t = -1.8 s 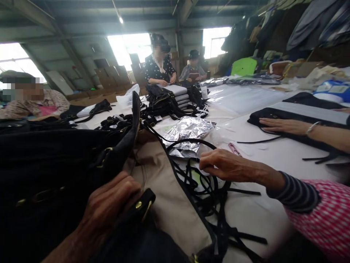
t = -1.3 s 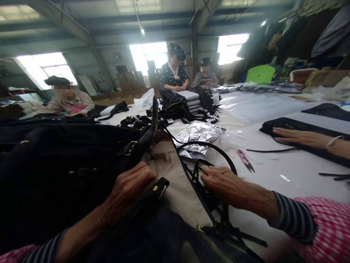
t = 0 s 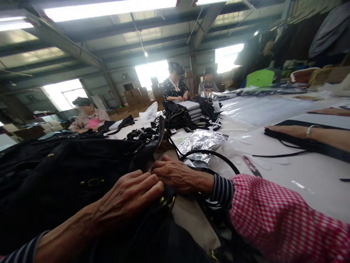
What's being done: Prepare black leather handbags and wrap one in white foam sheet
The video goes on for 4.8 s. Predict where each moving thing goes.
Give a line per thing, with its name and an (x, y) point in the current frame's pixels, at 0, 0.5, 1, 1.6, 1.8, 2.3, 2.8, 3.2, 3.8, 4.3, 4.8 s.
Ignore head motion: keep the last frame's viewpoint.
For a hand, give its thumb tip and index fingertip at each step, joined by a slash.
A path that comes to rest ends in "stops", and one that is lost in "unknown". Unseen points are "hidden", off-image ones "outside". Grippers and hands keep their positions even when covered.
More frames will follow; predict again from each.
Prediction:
black handbag with beige lining and gold hardware: (126, 212) (120, 220) (122, 220) (123, 215) (123, 216) (123, 223) (122, 219) (121, 218) (124, 216) (124, 209) (123, 205)
left hand: (158, 193)/(162, 194) (165, 178)/(157, 188) (162, 185)/(160, 194) (161, 184)/(159, 193) (160, 181)/(158, 189) (161, 172)/(159, 179) (158, 160)/(154, 165) (151, 156)/(149, 160) (153, 164)/(151, 168) stops
right hand: (155, 182)/(161, 186) (207, 170)/(199, 167) (240, 161)/(241, 163) (240, 158)/(231, 154) (239, 160)/(231, 161) (222, 157)/(221, 158) (267, 244)/(255, 232) (199, 151)/(200, 149) (186, 127)/(190, 125) (215, 135)/(216, 125) (200, 152)/(197, 153)

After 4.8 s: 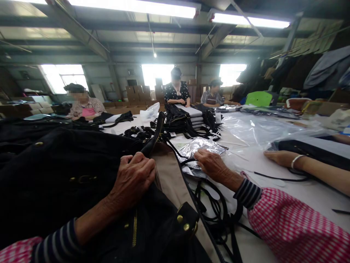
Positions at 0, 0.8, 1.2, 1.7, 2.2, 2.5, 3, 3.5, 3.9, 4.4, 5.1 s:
black handbag with beige lining and gold hardware: (118, 208) (118, 205) (119, 202) (116, 213) (119, 218) (119, 220) (119, 221) (120, 219) (122, 204) (121, 199) (111, 186)
left hand: (153, 168)/(152, 172) (153, 170)/(153, 176) (153, 171)/(152, 177) (150, 160)/(149, 167) (149, 160)/(148, 166) (149, 160)/(149, 165) (149, 160)/(148, 166) (151, 161)/(150, 167) (148, 170)/(154, 170) (159, 162)/(156, 167) (168, 178)/(168, 178)
right hand: (201, 160)/(197, 161) (196, 161)/(196, 162) (195, 160)/(194, 159) (187, 147)/(187, 150) (172, 171)/(175, 174) (167, 166)/(167, 170) (162, 176)/(166, 179) (162, 172)/(164, 175) (161, 171)/(159, 175) (163, 172)/(163, 173) (165, 174)/(167, 173)

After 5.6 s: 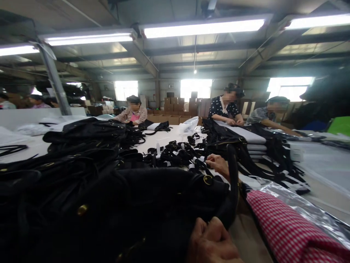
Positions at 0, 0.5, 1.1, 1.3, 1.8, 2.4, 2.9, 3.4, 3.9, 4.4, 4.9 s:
black handbag with beige lining and gold hardware: (159, 226) (159, 239) outside outside outside outside outside outside outside outside outside
bundled black strap with gold clasps: (202, 161) (221, 176) (290, 231) (257, 229) (272, 243) outside outside outside outside outside outside
left hand: (244, 262)/outside outside outside outside outside outside outside outside outside outside outside

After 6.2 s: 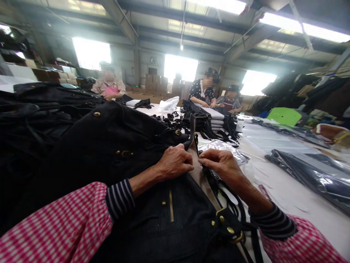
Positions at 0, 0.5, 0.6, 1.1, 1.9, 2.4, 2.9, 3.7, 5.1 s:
black handbag with beige lining and gold hardware: (152, 197) (151, 195) (151, 194) (151, 192) (151, 190) (152, 189) (152, 191) (152, 192) (156, 195)
bundled black strap with gold clasps: (208, 170) (207, 170) (207, 170) (208, 176) (207, 178) stops
left hand: (193, 167)/(192, 167) (193, 168)/(192, 168) (193, 168)/(192, 168) (196, 165)/(190, 164) (193, 160)/(192, 160) (191, 162)/(191, 162) (191, 162)/(192, 162) (193, 162)/(193, 164) (183, 187)/(202, 193)
right hand: (197, 161)/(199, 161) (204, 160)/(201, 162) (203, 160)/(200, 159) (199, 156)/(198, 160) (196, 158)/(195, 161) (194, 160)/(195, 160) (194, 160)/(196, 162) (193, 162)/(195, 165) (219, 175)/(207, 165)

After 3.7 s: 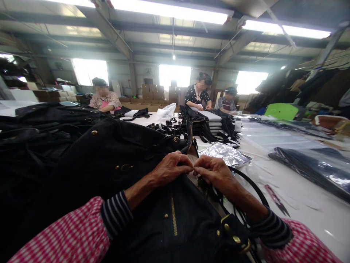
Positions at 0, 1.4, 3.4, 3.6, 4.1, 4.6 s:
black handbag with beige lining and gold hardware: (154, 205) (157, 208) (159, 190) (159, 199) (185, 246) outside
left hand: (193, 169)/(193, 171) (185, 196)/(205, 201) unknown
right hand: (193, 169)/(195, 171) (222, 179)/(208, 170) (199, 147)/(195, 148) (220, 176)/(215, 179) (261, 227)/(256, 232) outside

